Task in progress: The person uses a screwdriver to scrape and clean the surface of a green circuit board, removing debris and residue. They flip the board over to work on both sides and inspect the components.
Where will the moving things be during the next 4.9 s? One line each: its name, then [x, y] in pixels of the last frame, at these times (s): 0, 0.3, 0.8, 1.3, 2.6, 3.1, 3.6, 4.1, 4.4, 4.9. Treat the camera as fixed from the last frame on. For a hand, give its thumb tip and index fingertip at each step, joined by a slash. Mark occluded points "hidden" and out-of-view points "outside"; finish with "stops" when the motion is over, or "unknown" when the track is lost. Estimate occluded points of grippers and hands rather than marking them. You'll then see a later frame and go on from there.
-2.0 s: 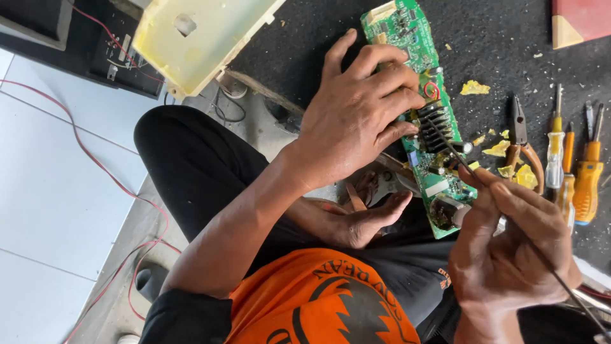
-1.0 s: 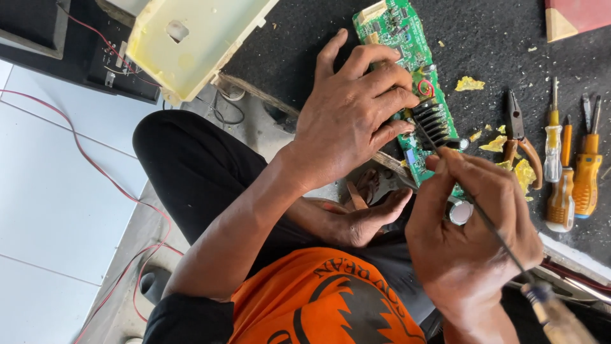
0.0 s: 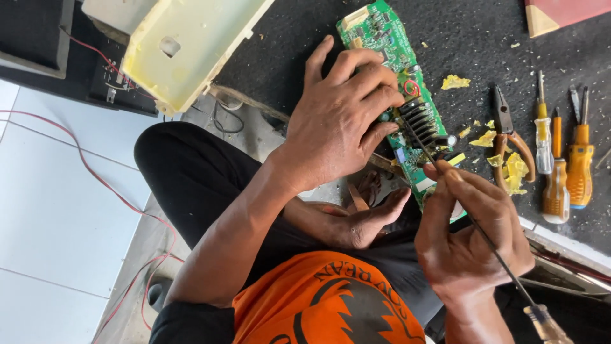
green circuit board: [406, 117] [411, 120] [407, 120] [408, 119] [409, 120] [409, 119] [411, 120] [431, 118] [430, 123] [435, 127]
long thin screwdriver with clear amber handle: [492, 248] [527, 223] [486, 253] [544, 207] [518, 254] [483, 253] [497, 251] [578, 275] [581, 285] [542, 269]
left hand: [403, 122]/[401, 95] [401, 122]/[398, 101] [402, 121]/[399, 102] [405, 122]/[402, 101] [411, 119]/[403, 99] [410, 121]/[402, 101] [407, 120]/[402, 100] [427, 164]/[410, 144] [435, 242]/[456, 200] [445, 213]/[474, 215]
right hand: [443, 176]/[450, 179] [460, 166]/[464, 168] [436, 187]/[440, 187] [460, 155]/[474, 158] [470, 191]/[481, 192] [442, 186]/[446, 187] [448, 187]/[451, 187] [540, 219]/[542, 215] [543, 236]/[548, 227] [512, 230]/[516, 221]

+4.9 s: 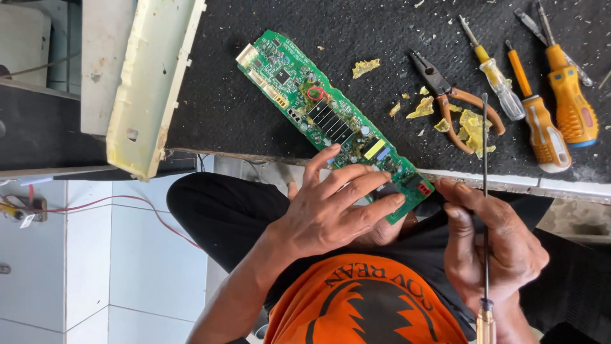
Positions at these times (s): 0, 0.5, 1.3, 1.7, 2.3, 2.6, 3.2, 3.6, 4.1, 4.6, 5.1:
green circuit board: [332, 124] [316, 133] [365, 110] outside [358, 12] [339, 13] outside [343, 12] [357, 19] [355, 20] [353, 28]
long thin screwdriver with clear amber handle: [485, 239] [439, 247] outside outside outside stops
small clear and yellow tester screwdriver: [489, 67] [489, 67] [489, 67] [489, 67] [489, 67] [499, 64] [473, 92] [528, 19] [456, 46] [439, 39] [438, 33]
left hand: [382, 200]/[400, 197] [349, 209]/[360, 207] [343, 109]/[352, 80] outside outside outside outside outside outside outside/[397, 17] outside/[393, 18]
right hand: [456, 201]/[457, 189] [401, 222]/[411, 197] [539, 170]/[540, 132] outside [513, 108]/[522, 87] [524, 88]/[524, 73] [521, 119]/[516, 108] outside [497, 49]/[529, 26] [472, 42]/[500, 15] [447, 16]/outside

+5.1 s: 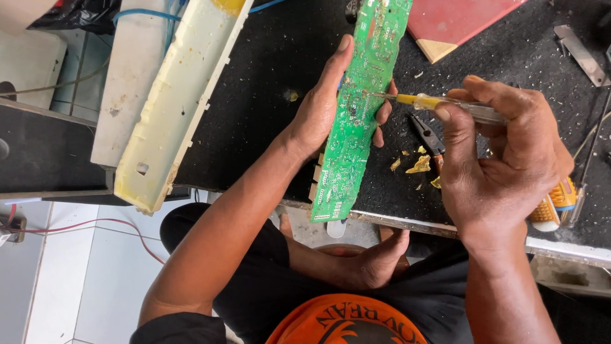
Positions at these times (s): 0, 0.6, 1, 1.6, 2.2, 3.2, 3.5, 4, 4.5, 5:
small clear and yellow tester screwdriver: [434, 103] [436, 102] [482, 112] [448, 127] stops
small screwdriver with translucent purple handle: outside outside outside outside outside [438, 98] [436, 98] [427, 102] [422, 103] [427, 98]
left hand: [347, 38]/[398, 92] [349, 39]/[399, 91] [359, 38]/[406, 70] [364, 38]/[409, 70] [358, 37]/[405, 69] [349, 38]/[403, 90] [349, 38]/[403, 91] [348, 38]/[401, 92] [350, 45]/[401, 92] [351, 51]/[402, 95]
right hand: [447, 101]/[471, 88] [453, 110]/[491, 75] [507, 117]/[534, 105] outside outside [463, 104]/[486, 82] [461, 99]/[485, 83] [446, 110]/[465, 85] [445, 112]/[454, 86] [455, 103]/[478, 65]

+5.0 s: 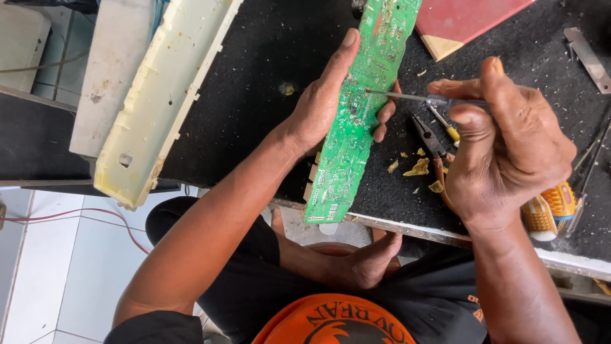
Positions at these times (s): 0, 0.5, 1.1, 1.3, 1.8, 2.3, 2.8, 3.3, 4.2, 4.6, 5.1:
green circuit board: [364, 94] [364, 96] [363, 96] [364, 98] [365, 98] [367, 99] [366, 99] [367, 100] [358, 89] [362, 82] [346, 91]
small screwdriver with translucent purple handle: [432, 99] [431, 99] [435, 98] [434, 98] [436, 98] [444, 98] [441, 98] [441, 99] [447, 121] [487, 133] [459, 160]
left hand: [351, 43]/[404, 94] [353, 40]/[403, 98] [353, 37]/[401, 98] [354, 38]/[401, 97] [358, 38]/[401, 98] [359, 42]/[402, 100] [358, 42]/[402, 98] [359, 44]/[403, 99] [317, 14]/[400, 55] [337, 21]/[408, 28] [328, 10]/[409, 25]
right hand: [462, 106]/[490, 66] [453, 128]/[508, 60] [469, 114]/[512, 64] [455, 104]/[507, 60] [456, 119]/[537, 46] [471, 106]/[505, 58] [477, 101]/[527, 39] [476, 98]/[517, 49] [473, 131]/[506, 94] [528, 142]/[555, 136] [498, 177]/[521, 160]

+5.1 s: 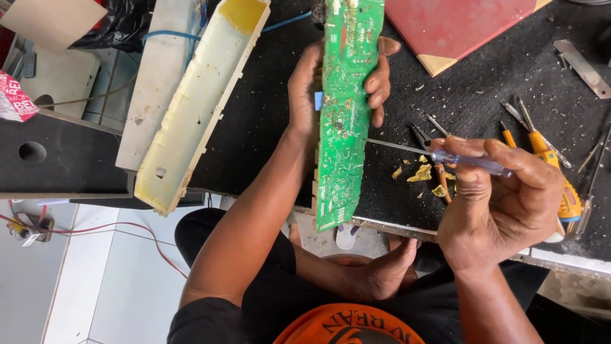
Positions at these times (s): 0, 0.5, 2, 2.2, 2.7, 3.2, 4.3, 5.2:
small screwdriver with translucent purple handle: [437, 156] [407, 150] [391, 146] [381, 144] [385, 150] hidden hidden hidden
right hand: [476, 171]/[498, 156] [440, 162]/[464, 144] [426, 157]/[470, 121] [408, 173]/[444, 120] [411, 170]/[432, 144] [405, 146]/[379, 136] [344, 142]/[348, 134] [347, 138]/[345, 136]

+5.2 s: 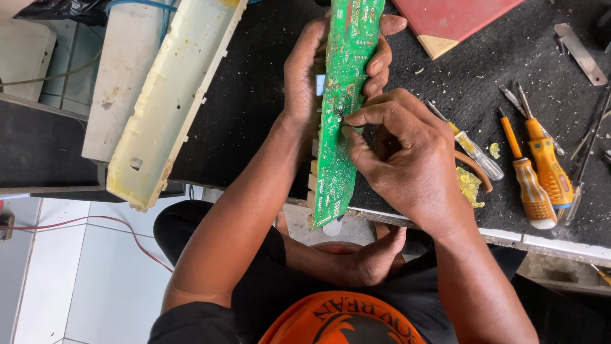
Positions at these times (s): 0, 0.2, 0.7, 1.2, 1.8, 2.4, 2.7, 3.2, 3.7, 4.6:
right hand: [349, 125]/[348, 124] [351, 126]/[350, 122] [345, 128]/[348, 123] [338, 135]/[344, 124] [362, 130]/[342, 126] [343, 130]/[346, 126] [355, 132]/[349, 125] stops

